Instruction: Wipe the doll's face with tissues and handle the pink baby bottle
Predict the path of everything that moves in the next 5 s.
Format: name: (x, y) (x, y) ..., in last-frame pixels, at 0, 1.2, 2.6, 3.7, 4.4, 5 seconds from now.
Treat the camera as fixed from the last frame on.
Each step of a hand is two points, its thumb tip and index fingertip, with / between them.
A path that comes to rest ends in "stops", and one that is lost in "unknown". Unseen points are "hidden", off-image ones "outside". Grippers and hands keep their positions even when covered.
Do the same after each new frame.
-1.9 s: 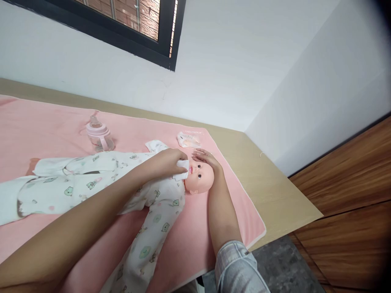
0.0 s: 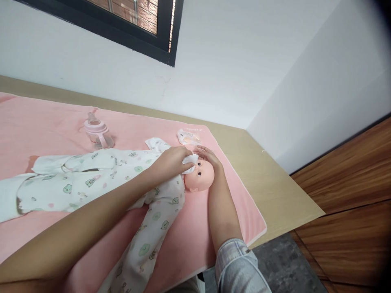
white folded tissue: (190, 164) (183, 167) (188, 157) (189, 164) (175, 150) (174, 146)
left hand: (191, 162)/(189, 165) (184, 166)/(190, 164) (185, 161)/(192, 154) (190, 163)/(199, 153) (182, 151)/(178, 147) (181, 151)/(182, 150)
right hand: (198, 150)/(198, 147) (197, 150)/(198, 147) (197, 150)/(198, 147) (197, 150)/(198, 147) (199, 147)/(199, 144) (178, 150)/(175, 147)

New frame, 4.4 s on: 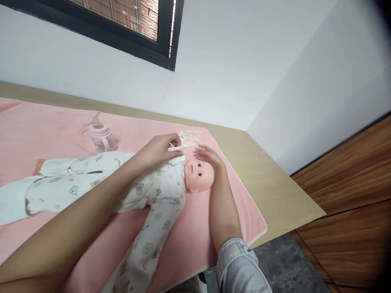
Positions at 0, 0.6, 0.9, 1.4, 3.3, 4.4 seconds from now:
white folded tissue: (176, 151) (176, 148) (182, 145) (202, 144) (191, 138) (191, 138)
pink baby bottle: (103, 137) (103, 137) (103, 137) (103, 137) (106, 138) (173, 133)
left hand: (183, 152)/(178, 149) (182, 153)/(182, 152) (173, 145)/(172, 138) (119, 107)/(117, 108) (103, 143)/(102, 132) (172, 142)/(170, 115)
right hand: (199, 149)/(199, 146) (179, 152)/(176, 149) (188, 141)/(190, 142) (205, 138)/(207, 136) (206, 153)/(214, 146) (198, 125)/(207, 109)

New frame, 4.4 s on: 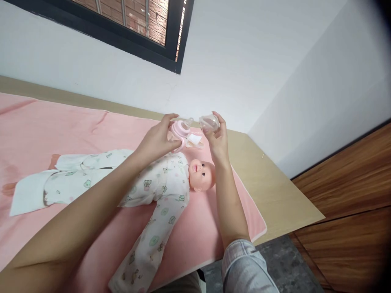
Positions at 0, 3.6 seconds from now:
pink baby bottle: (178, 133) (220, 150)
clear bottle cap: (209, 124) (226, 142)
right hand: (204, 126)/(213, 112) (229, 155)/(227, 156)

